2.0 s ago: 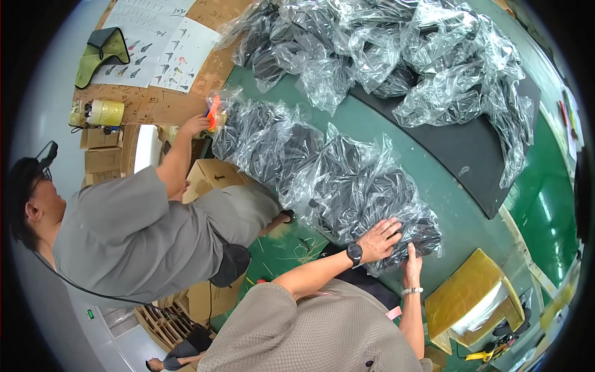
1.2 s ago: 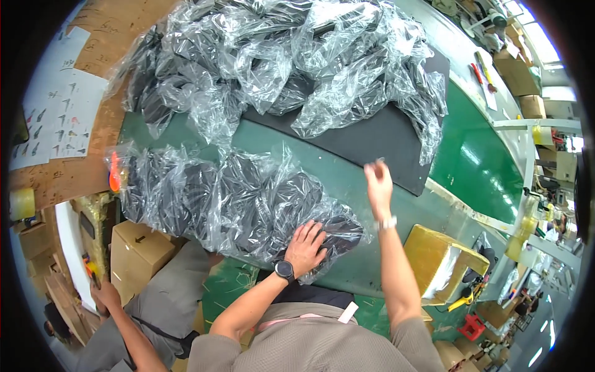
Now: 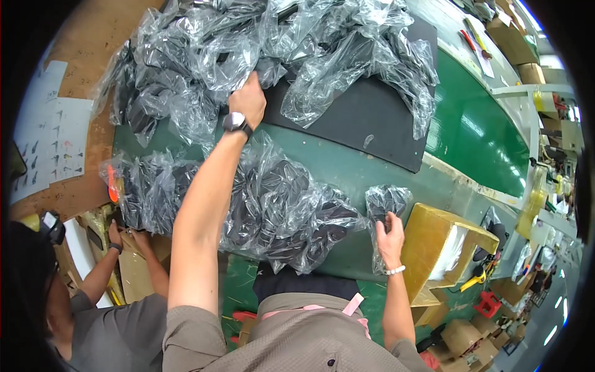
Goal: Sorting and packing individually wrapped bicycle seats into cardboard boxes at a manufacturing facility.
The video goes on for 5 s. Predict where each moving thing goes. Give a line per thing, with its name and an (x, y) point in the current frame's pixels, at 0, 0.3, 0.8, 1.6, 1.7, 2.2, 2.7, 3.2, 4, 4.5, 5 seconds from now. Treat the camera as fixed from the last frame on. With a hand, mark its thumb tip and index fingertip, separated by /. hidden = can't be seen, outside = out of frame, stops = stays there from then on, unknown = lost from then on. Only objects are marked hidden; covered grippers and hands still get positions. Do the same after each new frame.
black bicycle seat in clear bag: (387, 206) (405, 208) hidden hidden hidden hidden hidden hidden hidden hidden hidden
black bicycle seat in clear bag: (267, 73) (302, 178) (386, 221) (381, 218) (379, 225) (381, 242) stops
black bicycle seat in clear bag: (327, 74) (327, 74) (327, 74) (327, 74) (327, 74) (327, 74) (328, 76) (373, 128) (369, 130) (371, 151) (360, 243)
black bicycle seat in clear bag: hidden hidden hidden hidden hidden (236, 62) (236, 62) (235, 58) (264, 92) (285, 168) (338, 240)
left hand: (254, 89)/(255, 81) (274, 189)/(283, 181) (351, 256)/(351, 250) (332, 257)/(326, 246) (333, 255)/(327, 241) (337, 240)/(343, 220) (329, 214)/(324, 195) (251, 84)/(243, 76) (276, 98)/(253, 104) (268, 161)/(280, 163) (326, 261)/(326, 261)
right hand: (380, 224)/(390, 214) (359, 236)/(373, 212) (394, 234)/(395, 225) (386, 225)/(397, 220) (382, 235)/(391, 230) (402, 229)/(413, 221) (354, 62)/(354, 68) (387, 141)/(383, 139) (387, 137)/(377, 135) (385, 156)/(375, 155) (349, 251)/(343, 247)

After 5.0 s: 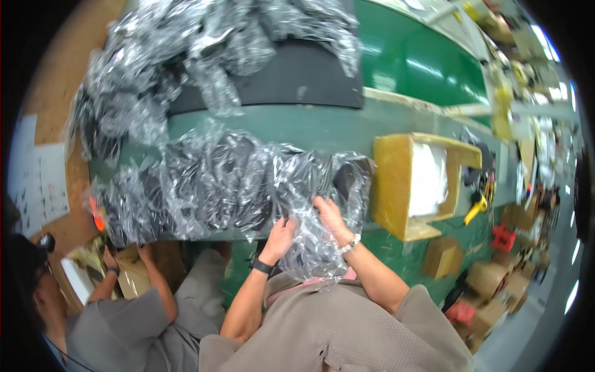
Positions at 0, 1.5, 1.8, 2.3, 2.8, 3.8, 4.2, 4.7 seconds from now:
black bicycle seat in clear bag: (318, 186) (333, 238) (324, 199) (326, 188) stops
black bicycle seat in clear bag: (296, 191) (318, 258) (333, 246) (318, 204) hidden hidden hidden hidden
left hand: (293, 218)/(296, 220) (318, 253)/(314, 224) (354, 225)/(355, 212) (350, 215)/(351, 207) (294, 279)/(291, 270) (272, 270)/(269, 262) (279, 259)/(272, 250) (283, 227)/(288, 221)
right hand: (312, 199)/(305, 198) (337, 253)/(340, 214) (341, 243)/(335, 235) (340, 221)/(332, 221) (339, 243)/(348, 236) (322, 237)/(329, 223) (314, 228)/(318, 211) (235, 204)/(233, 205)

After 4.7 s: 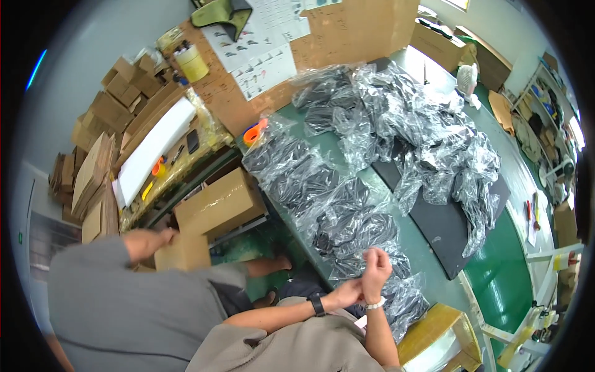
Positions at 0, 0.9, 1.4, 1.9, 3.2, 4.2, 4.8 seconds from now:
black bicycle seat in clear bag: hidden (402, 125) (404, 171) (402, 189) (378, 233) (447, 267) (459, 259)
black bicycle seat in clear bag: hidden (364, 160) (364, 160) (366, 167) (389, 184) (388, 171) (377, 159)
left hand: (367, 291)/(370, 292) (355, 195)/(353, 192) (375, 171)/(365, 161) (384, 183)/(374, 170) (343, 264)/(351, 254) (383, 185)/(376, 175) (370, 182)/(370, 179)
right hand: (373, 252)/(371, 251) (389, 134)/(397, 139) (404, 197)/(398, 200) (402, 208)/(394, 209) (365, 270)/(363, 274) (445, 277)/(442, 276) (407, 174)/(413, 166)

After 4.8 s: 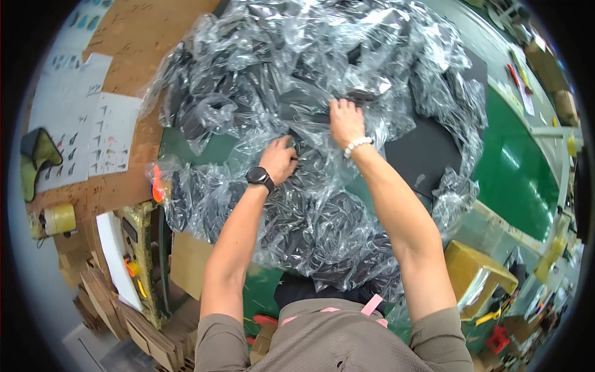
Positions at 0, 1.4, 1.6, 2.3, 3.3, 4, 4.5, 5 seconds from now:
black bicycle seat in clear bag: (274, 141) (354, 247) (382, 241) (439, 174) (427, 189) (427, 189) (427, 189) hidden
black bicycle seat in clear bag: (321, 113) (371, 240) (396, 235) (449, 170) (434, 193) stops
black bicycle seat in clear bag: hidden hidden hidden (276, 97) (269, 100) (306, 222) (344, 239) (396, 159)
black bicycle seat in clear bag: hidden (363, 131) (363, 131) (363, 131) (336, 122) (327, 227) (364, 240) (410, 158)
left hand: (291, 160)/(289, 155) (338, 250)/(336, 231) (372, 251)/(368, 232) (355, 258)/(351, 247) (285, 132)/(269, 122) (313, 251)/(330, 238) (333, 284)/(335, 261) (333, 259)/(333, 250)
right hand: (332, 119)/(333, 103) (363, 264)/(361, 247) (384, 251)/(382, 227) (408, 202)/(408, 198) (356, 158)/(360, 149) (325, 275)/(344, 247) (360, 257)/(354, 238) (396, 163)/(397, 162)

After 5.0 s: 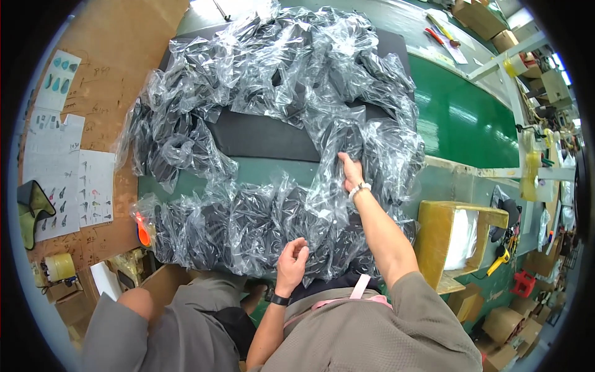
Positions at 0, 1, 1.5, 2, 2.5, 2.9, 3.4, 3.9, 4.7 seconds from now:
black bicycle seat in clear bag: (193, 151) (196, 155) (233, 189) (294, 227) (295, 237) (292, 221) (268, 207) (260, 132) (297, 150)
black bicycle seat in clear bag: hidden (286, 100) (317, 140) (310, 214) (310, 238) (306, 221) (279, 203) (270, 127) (302, 142)
left hand: (305, 248)/(303, 241) (211, 161)/(212, 166) (243, 200)/(238, 191) (290, 248)/(287, 237) (301, 268)/(299, 258) (303, 248)/(284, 227) (275, 227)/(266, 214) (283, 163)/(288, 157) (269, 108)/(255, 110)
right hand: (338, 152)/(341, 151) (283, 113)/(296, 109) (327, 134)/(333, 130) (321, 191)/(313, 181) (306, 230)/(318, 207) (316, 219)/(314, 215) (293, 212)/(297, 197) (320, 201)/(320, 198) (314, 160)/(316, 156)

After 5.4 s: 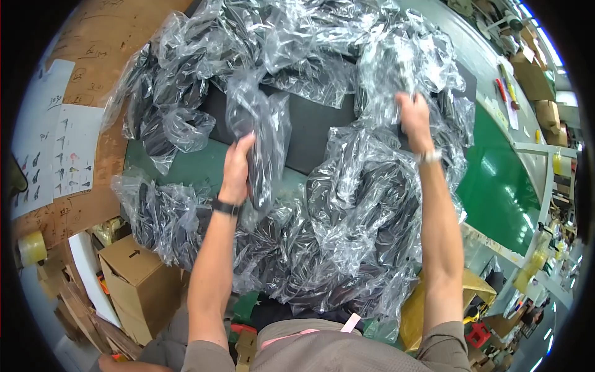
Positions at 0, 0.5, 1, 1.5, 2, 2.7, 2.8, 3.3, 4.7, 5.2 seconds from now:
black bicycle seat in clear bag: (258, 130) (280, 229) (274, 315) (279, 307) (270, 269) (298, 126) (299, 125) (294, 149) stops
black bicycle seat with cutout: (390, 82) (321, 242) (322, 303) (332, 303) (367, 290) (344, 273) (338, 267) (310, 291) (313, 368) (306, 357)
clear plastic bag: (389, 76) (326, 250) (351, 312) (358, 309) (382, 309) (361, 297) (357, 291) (342, 296) (356, 332) (346, 314)
left hand: (251, 136)/(263, 135) (283, 266)/(283, 250) (277, 327)/(286, 314) (277, 320)/(289, 303) (264, 273)/(275, 264) (287, 129)/(290, 132) (290, 131)/(285, 131) (300, 290)/(303, 272) (309, 355)/(317, 328) (289, 342)/(289, 315)
right hand: (398, 98)/(403, 98) (310, 293)/(339, 246) (342, 308)/(336, 289) (359, 301)/(347, 299) (389, 292)/(377, 285) (370, 285)/(356, 283) (367, 281)/(353, 278) (352, 283)/(339, 276) (358, 310)/(340, 307) (378, 303)/(381, 294)

